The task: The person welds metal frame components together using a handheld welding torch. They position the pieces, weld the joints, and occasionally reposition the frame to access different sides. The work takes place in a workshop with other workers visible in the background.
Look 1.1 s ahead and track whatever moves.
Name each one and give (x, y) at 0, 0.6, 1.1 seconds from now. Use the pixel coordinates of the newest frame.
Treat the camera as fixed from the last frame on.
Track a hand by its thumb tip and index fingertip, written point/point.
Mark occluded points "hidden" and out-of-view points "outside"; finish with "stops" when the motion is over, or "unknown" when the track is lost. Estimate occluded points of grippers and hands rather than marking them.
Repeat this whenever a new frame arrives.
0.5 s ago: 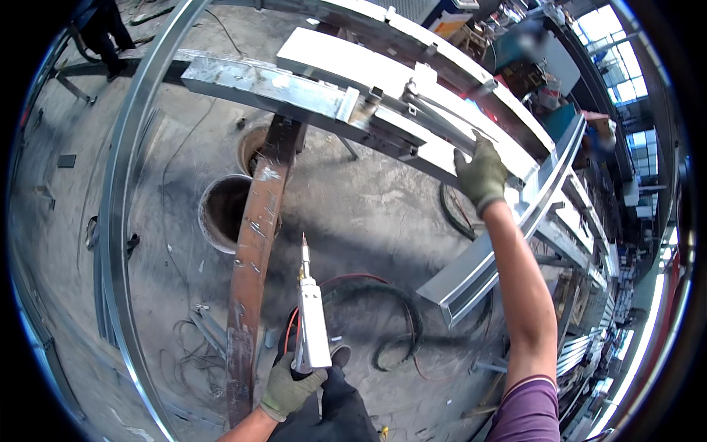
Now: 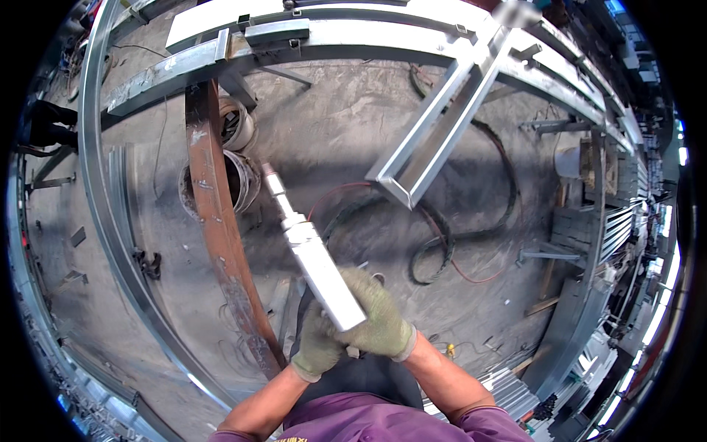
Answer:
silver handheld welding torch: (317, 265) (455, 286) (463, 269)
left hand: (355, 321)/(351, 304) (406, 387)/(385, 380) (388, 405)/(383, 405)
right hand: (327, 325)/(327, 275) (434, 312)/(438, 293) (435, 287)/(440, 275)

